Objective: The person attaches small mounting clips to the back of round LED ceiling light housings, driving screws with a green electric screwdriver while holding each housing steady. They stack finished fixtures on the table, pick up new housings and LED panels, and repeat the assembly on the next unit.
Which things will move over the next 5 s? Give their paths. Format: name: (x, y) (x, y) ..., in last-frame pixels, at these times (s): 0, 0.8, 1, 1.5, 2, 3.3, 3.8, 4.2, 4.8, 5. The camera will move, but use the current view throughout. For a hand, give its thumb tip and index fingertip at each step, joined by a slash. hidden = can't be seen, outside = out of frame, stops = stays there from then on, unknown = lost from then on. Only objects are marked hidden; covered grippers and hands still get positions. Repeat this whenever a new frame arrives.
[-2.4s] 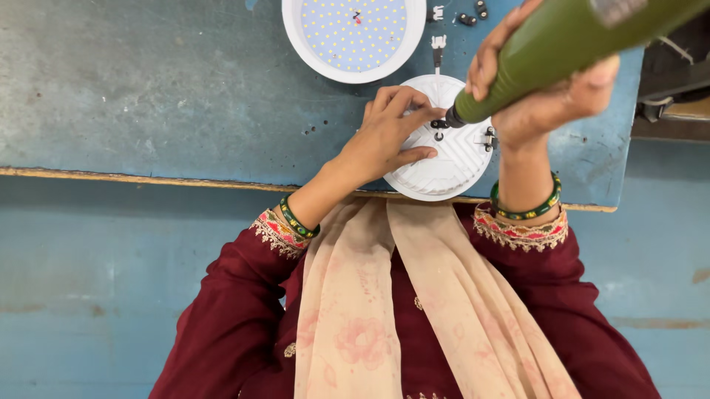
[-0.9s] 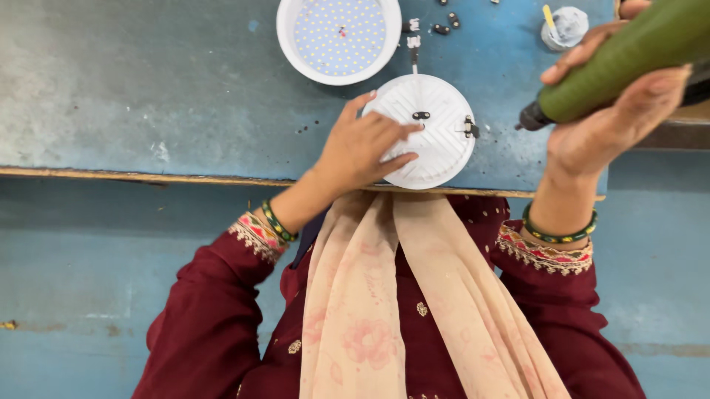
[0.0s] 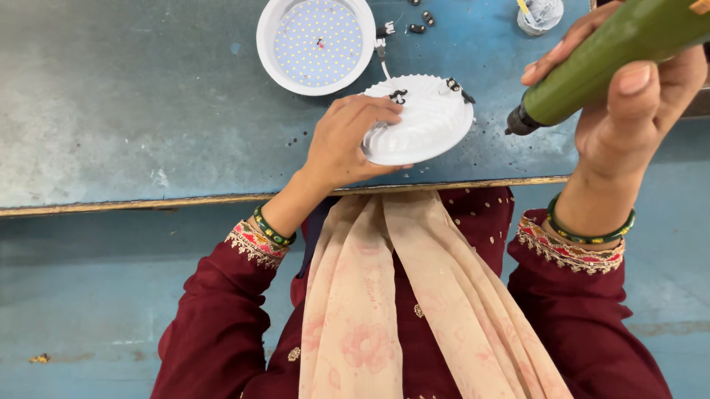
green electric screwdriver: (610, 58) (613, 63) (600, 60) (580, 55) (570, 58) (501, 135) (470, 116) (488, 141) (513, 114) (529, 119)
round white LED light housing: (417, 120) (418, 151) (428, 150) (432, 151) (432, 156) (425, 158) (424, 158) (428, 162) (418, 153) (416, 152)
left hand: (408, 163)/(394, 120) (411, 204)/(426, 172) (424, 204)/(439, 172) (429, 199)/(444, 174) (426, 202)/(444, 180) (420, 198)/(430, 191) (418, 197)/(427, 193) (423, 196)/(423, 194) (413, 193)/(426, 185) (406, 194)/(419, 183)
right hand: (635, 83)/(601, 43) (688, 64)/(607, 4) (700, 91)/(590, 19) (664, 85)/(549, 25) (664, 59)/(520, 30) (592, 208)/(600, 205) (561, 205)/(573, 195) (576, 238)/(611, 233) (573, 195)/(579, 186) (588, 199)/(590, 183)

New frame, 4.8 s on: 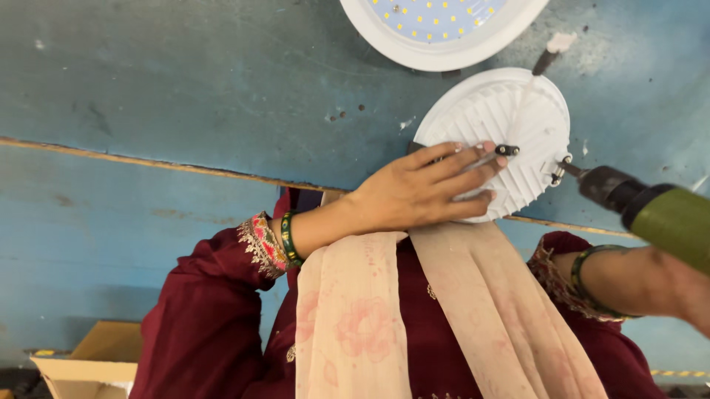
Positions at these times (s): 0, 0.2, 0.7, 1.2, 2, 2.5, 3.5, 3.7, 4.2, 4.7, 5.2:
green electric screwdriver: (668, 218) (678, 226) outside outside outside stops
round white LED light housing: (491, 144) (493, 151) (519, 165) (551, 160) outside hidden hidden hidden hidden hidden hidden
round white LED light housing: (442, 17) (442, 17) (442, 17) (442, 17) (442, 17) (442, 17) outside outside (475, 133) (499, 155) (494, 141)
left hand: (464, 193)/(484, 192) (457, 197)/(479, 192) (488, 218)/(500, 177) (509, 197)/(520, 148) outside unknown
right hand: (649, 310)/(659, 296) (660, 320)/(672, 299) (702, 322)/outside outside (609, 123)/(628, 94) (586, 108)/(596, 88) (577, 122)/(592, 108) (575, 125)/(589, 111) (600, 138)/(602, 123) (580, 132)/(585, 126) (531, 152)/(566, 132)

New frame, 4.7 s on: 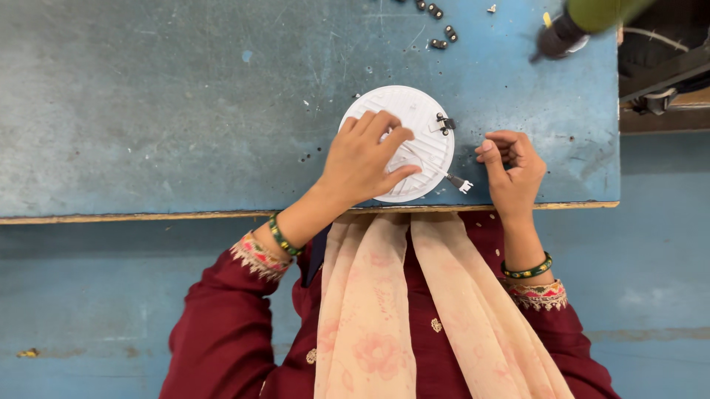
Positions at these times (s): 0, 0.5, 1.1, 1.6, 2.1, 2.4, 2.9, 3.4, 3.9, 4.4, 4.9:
small black mounting clip: (438, 43) (438, 43) (438, 43) (440, 42) (382, 26) (393, 126) (392, 122) (394, 129) stops
left hand: (413, 166)/(405, 140) (402, 114)/(395, 110) (401, 96)/(396, 85) (439, 37)/(434, 31) (381, 32)/(374, 24) (390, 132)/(384, 123) (389, 127)/(382, 119) (388, 128)/(387, 125) (387, 128)/(386, 121) (390, 129)/(385, 121) (395, 134)/(388, 128)
right hand: (487, 140)/(490, 138) (451, 159)/(466, 138) (393, 175)/(401, 129) (391, 167)/(395, 126) (389, 164)/(393, 125) (393, 164)/(396, 130) (399, 161)/(400, 133) (401, 162)/(394, 136) (407, 161)/(397, 136) (414, 158)/(408, 137) (562, 144)/(555, 129)

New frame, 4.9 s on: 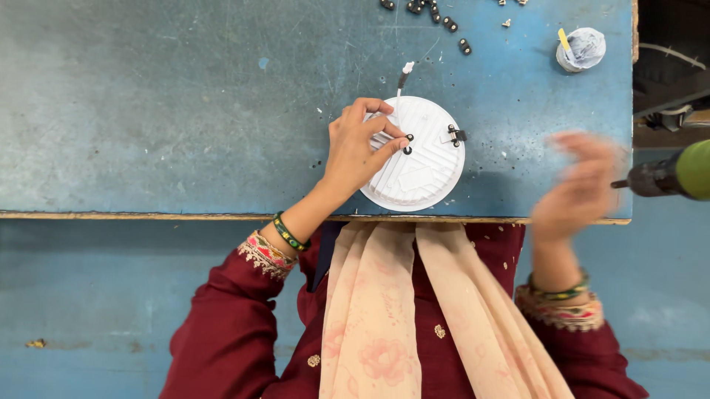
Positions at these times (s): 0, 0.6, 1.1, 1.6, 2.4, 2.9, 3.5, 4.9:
green electric screwdriver: (682, 174) (617, 105) (558, 44) (508, 53) (477, 51) (470, 48) (517, 58) (464, 53)
left hand: (406, 145)/(399, 138) (408, 147)/(401, 142) (411, 147)/(406, 143) (414, 151)/(406, 146) (416, 149)/(407, 145) (418, 149)/(409, 143) (423, 176)/(412, 128) (429, 174)/(412, 124)
right hand: (574, 163)/(568, 147) (665, 76)/(654, 38) (668, 36)/(574, 7) (611, 55)/(503, 27) (570, 48)/(465, 66) (552, 47)/(446, 53) (599, 74)/(500, 35) (514, 76)/(445, 48)

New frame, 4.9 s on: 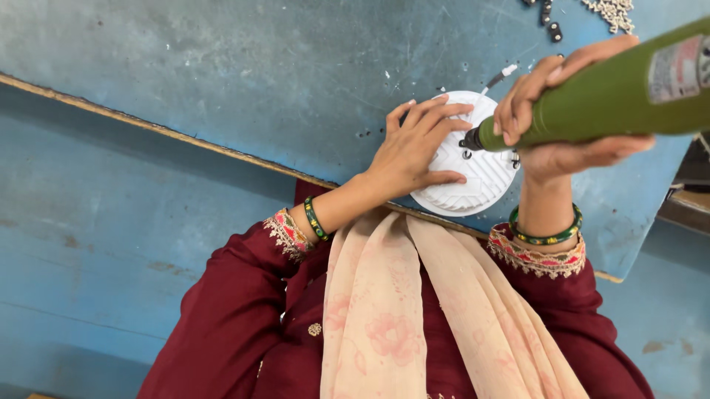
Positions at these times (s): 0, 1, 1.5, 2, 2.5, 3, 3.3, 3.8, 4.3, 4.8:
green electric screwdriver: (599, 100) (622, 112) (609, 97) (613, 104) (614, 116) (618, 110) (620, 117) (678, 128) outside outside
round white LED light housing: (459, 153) (458, 156) (459, 156) (460, 156) (460, 155) (459, 155) (460, 154) (457, 154) (486, 79) outside
left hand: (460, 182)/(467, 128) (456, 182)/(469, 141) (457, 185)/(468, 144) (457, 186)/(465, 137) (458, 186)/(466, 140) (455, 185)/(465, 139) (455, 183)/(465, 139) (425, 225)/(448, 173) (441, 68)/(438, 42) outside
right hand: (648, 150)/(564, 78) (692, 180)/(621, 78) (704, 152)/(569, 108) outside/(587, 77) (666, 177)/(591, 85) (674, 170)/(583, 88) (664, 180)/(584, 95) (677, 177)/(666, 98) (605, 200)/(597, 163) (559, 168)/(539, 155)

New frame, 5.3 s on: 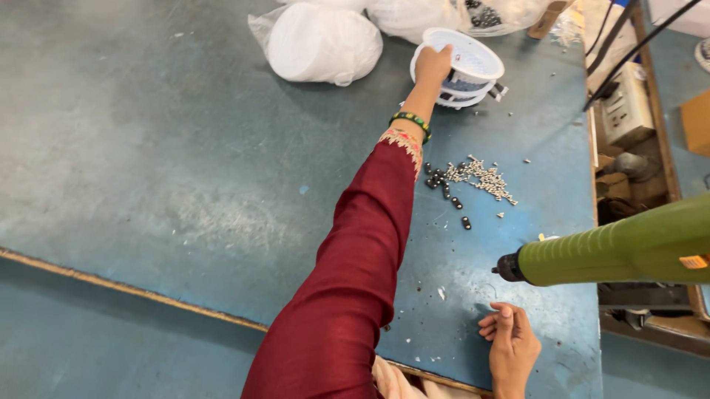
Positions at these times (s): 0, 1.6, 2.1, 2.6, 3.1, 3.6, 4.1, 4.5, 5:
left hand: (463, 21)/(443, 36) (266, 17)/outside (402, 61)/outside (394, 52)/(370, 31) (358, 149)/(328, 181) (320, 69)/(290, 53) (340, 141)/(316, 104) (356, 175)/(360, 148) (355, 235)/(365, 245)
right hand: (505, 306)/(493, 306) (489, 296)/(485, 297) (487, 297)/(484, 297) (495, 300)/(490, 300) (490, 305)/(487, 305) (487, 304)/(485, 304) (482, 304)/(481, 305) stops

